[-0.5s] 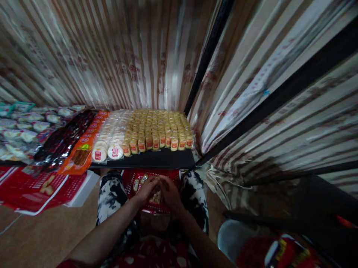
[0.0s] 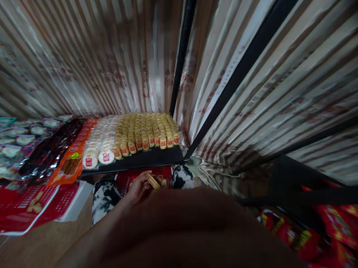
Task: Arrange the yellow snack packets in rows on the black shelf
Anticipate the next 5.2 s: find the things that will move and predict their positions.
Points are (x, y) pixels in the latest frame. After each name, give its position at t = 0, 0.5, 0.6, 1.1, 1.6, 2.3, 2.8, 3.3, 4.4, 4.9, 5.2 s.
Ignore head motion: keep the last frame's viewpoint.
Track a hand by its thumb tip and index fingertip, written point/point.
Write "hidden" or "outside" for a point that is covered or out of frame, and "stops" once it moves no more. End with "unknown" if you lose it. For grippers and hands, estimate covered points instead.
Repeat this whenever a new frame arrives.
yellow snack packet: hidden (153, 168) (154, 165) (159, 157) (156, 150) (158, 143) stops

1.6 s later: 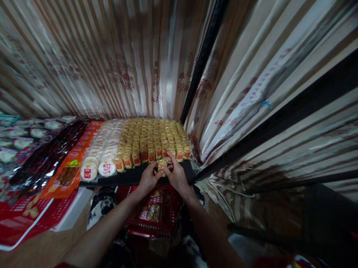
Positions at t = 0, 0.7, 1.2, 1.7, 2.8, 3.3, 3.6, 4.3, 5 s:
yellow snack packet: (162, 165) (164, 156) stops
left hand: (162, 171)/(160, 162) (164, 161)/(161, 155) (163, 161)/(162, 160) (163, 160)/(163, 162) unknown
right hand: (164, 166)/(166, 152) (176, 165)/(172, 156) (174, 167)/(172, 156) (174, 168)/(171, 156) unknown

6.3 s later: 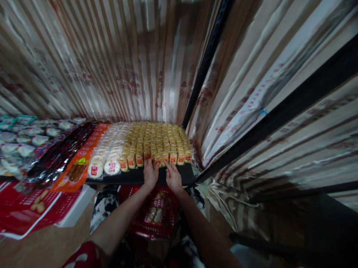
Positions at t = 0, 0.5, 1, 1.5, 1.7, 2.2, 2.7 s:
left hand: (157, 164)/(155, 159) (158, 163)/(156, 160) (159, 163)/(157, 161) (160, 162)/(160, 162) stops
right hand: (168, 171)/(164, 161) (169, 172)/(165, 160) (176, 171)/(174, 161) (176, 169)/(173, 159) (176, 170)/(174, 160) stops

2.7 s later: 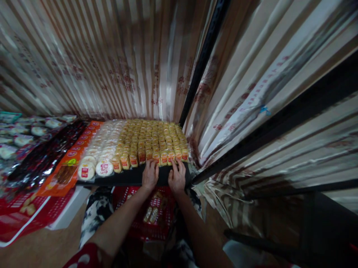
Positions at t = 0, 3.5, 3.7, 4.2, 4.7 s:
yellow snack packet: hidden (147, 197) (148, 197) (147, 182) (149, 161)
left hand: (156, 166)/(158, 161) (141, 195)/(140, 192) (143, 202)/(144, 195) (144, 188)/(145, 182) (147, 167)/(145, 163)

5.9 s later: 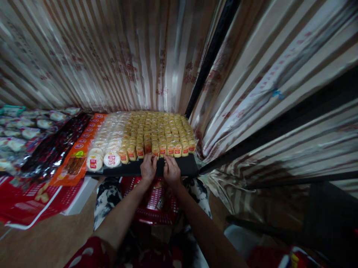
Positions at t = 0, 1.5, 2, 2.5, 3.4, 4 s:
yellow snack packet: hidden hidden hidden (155, 193) (190, 150) (191, 149)

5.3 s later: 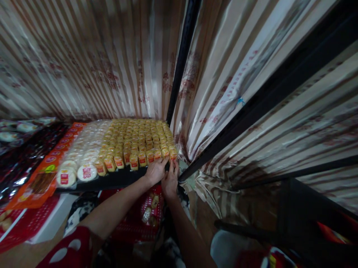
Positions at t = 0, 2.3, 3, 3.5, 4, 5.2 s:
yellow snack packet: hidden hidden (141, 206) (147, 191) (153, 177) (166, 159)
left hand: (163, 169)/(168, 157) (136, 202)/(141, 203) (139, 198)/(140, 198) (142, 196)/(140, 192) (151, 182)/(151, 175) (164, 165)/(162, 164)

